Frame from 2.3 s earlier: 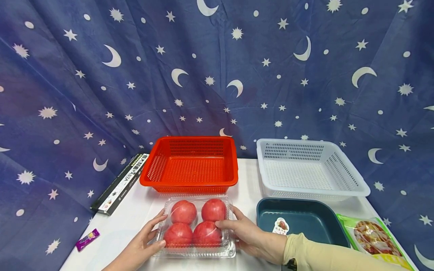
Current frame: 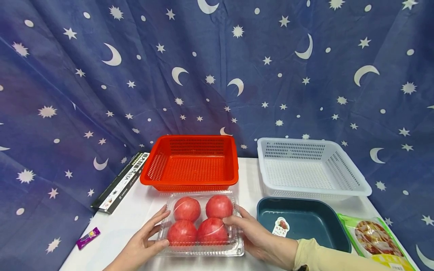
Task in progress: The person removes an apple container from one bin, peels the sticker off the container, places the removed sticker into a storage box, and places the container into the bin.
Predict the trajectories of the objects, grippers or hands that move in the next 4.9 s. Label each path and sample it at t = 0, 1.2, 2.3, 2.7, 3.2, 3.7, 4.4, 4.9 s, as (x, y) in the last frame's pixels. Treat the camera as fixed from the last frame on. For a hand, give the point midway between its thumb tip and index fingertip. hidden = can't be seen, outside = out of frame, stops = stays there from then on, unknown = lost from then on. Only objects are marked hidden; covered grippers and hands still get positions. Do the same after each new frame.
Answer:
clear plastic container of red apples: (201, 224) (214, 201) (219, 179) (219, 175) (218, 170) (216, 162) (210, 154) (205, 150)
left hand: (168, 225) (151, 188) (148, 181) stops
right hand: (226, 212) (241, 192) (245, 175) (245, 172) (244, 166) (241, 158) (233, 148) (226, 145)

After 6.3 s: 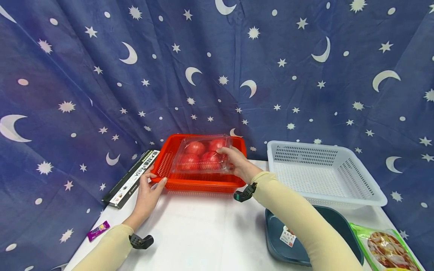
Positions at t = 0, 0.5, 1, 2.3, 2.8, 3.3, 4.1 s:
right hand: (219, 148) (217, 150) (216, 152) (217, 157) (218, 159) (220, 161) (223, 154)

